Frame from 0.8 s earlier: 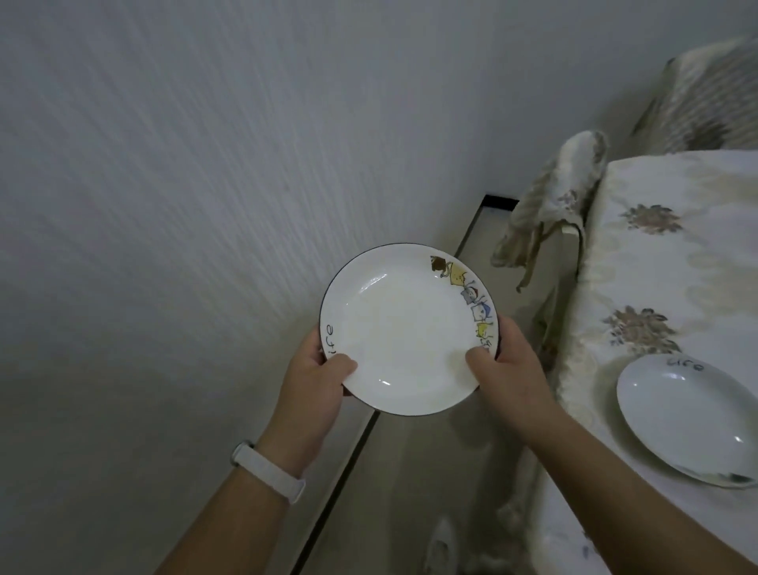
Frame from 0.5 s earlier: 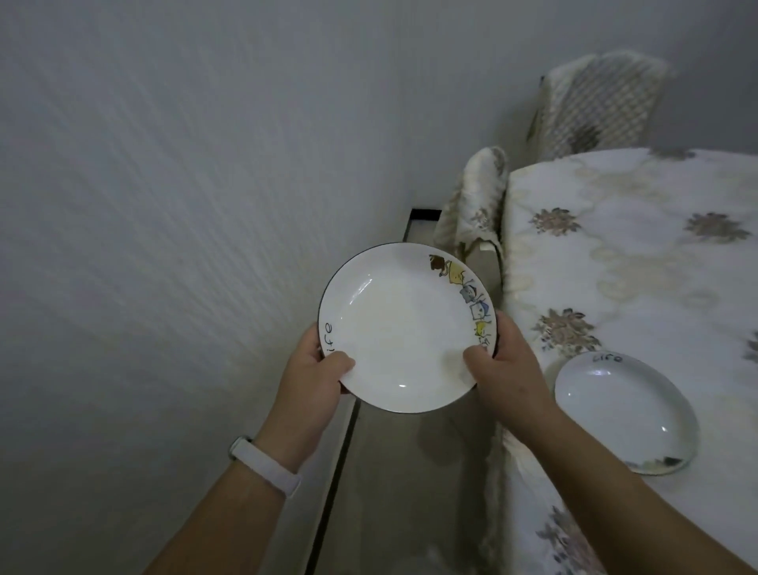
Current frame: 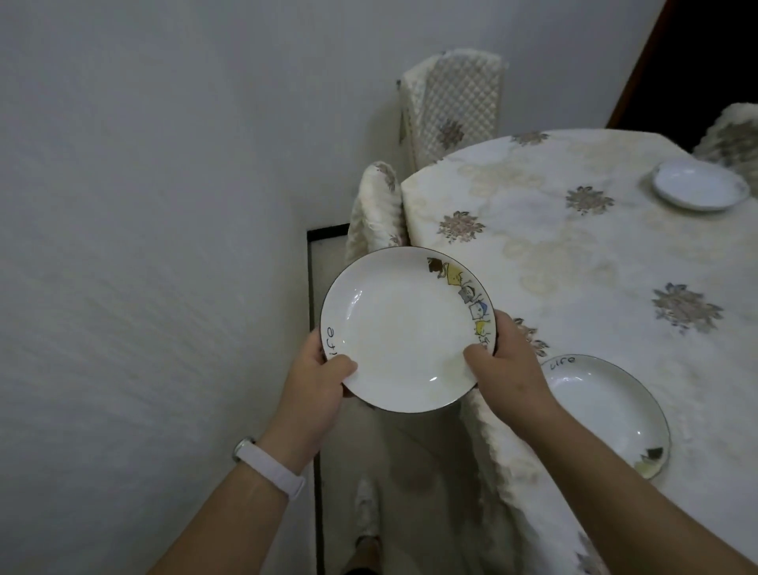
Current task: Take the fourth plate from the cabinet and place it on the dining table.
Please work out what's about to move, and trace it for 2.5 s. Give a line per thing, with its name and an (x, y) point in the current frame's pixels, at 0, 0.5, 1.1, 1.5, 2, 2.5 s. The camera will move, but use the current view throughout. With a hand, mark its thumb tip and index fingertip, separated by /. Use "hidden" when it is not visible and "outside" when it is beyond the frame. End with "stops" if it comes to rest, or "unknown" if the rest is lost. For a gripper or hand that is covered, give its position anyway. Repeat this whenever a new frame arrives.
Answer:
white plate with cartoon figures: (409, 330) (399, 240) (434, 198) (460, 182) (486, 214) (492, 232)
left hand: (348, 366)/(359, 330) (345, 251)/(363, 223) (390, 205)/(408, 184) (420, 182)/(440, 164) (452, 203)/(473, 197) (464, 216)/(479, 214)
right hand: (472, 348)/(464, 322) (441, 274)/(447, 248) (463, 223)/(473, 206) (481, 212)/(496, 196) (492, 240)/(515, 237) (490, 257)/(508, 264)

